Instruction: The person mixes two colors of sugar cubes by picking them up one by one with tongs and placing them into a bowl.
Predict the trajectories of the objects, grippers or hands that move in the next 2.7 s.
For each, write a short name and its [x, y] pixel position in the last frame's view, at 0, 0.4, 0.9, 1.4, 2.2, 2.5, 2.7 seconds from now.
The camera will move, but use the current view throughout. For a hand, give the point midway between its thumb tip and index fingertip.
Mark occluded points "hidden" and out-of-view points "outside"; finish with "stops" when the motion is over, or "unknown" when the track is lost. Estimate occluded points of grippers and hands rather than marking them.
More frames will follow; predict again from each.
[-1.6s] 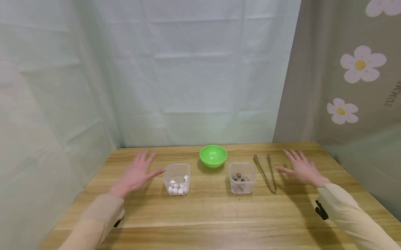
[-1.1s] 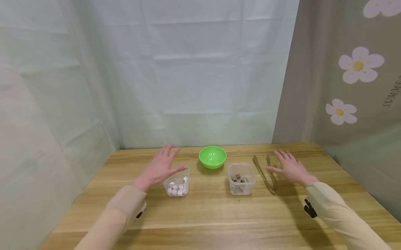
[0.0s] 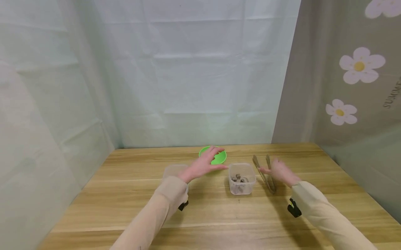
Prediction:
metal tongs: [266, 174] [266, 174] [266, 173] [268, 168] [268, 155] [264, 158] [263, 162]
left hand: [219, 159] [226, 167] [230, 172] stops
right hand: [260, 167] [257, 176] [256, 178] [261, 175] [263, 158] [261, 163] [259, 167]

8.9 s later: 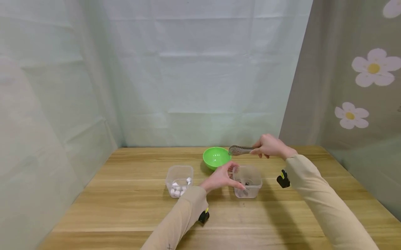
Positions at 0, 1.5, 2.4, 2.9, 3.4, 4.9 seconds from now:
metal tongs: [248, 149] [265, 159] [254, 172] stops
right hand: [245, 153] [264, 164] [252, 178] [250, 178] [256, 177] [256, 175]

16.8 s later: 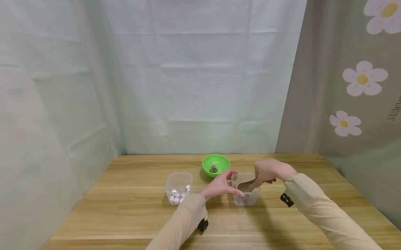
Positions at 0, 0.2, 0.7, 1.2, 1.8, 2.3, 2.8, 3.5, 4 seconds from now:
metal tongs: [253, 183] [254, 181] [260, 175] [261, 176] [264, 167] [250, 157] [241, 158] [244, 155] [260, 161]
brown sugar cube: hidden hidden [241, 181] [241, 181] [243, 169] [231, 160] [224, 162] [217, 169] [217, 169]
right hand: [254, 186] [255, 184] [260, 180] [261, 182] [264, 172] [248, 163] [239, 164] [244, 162] [259, 167]

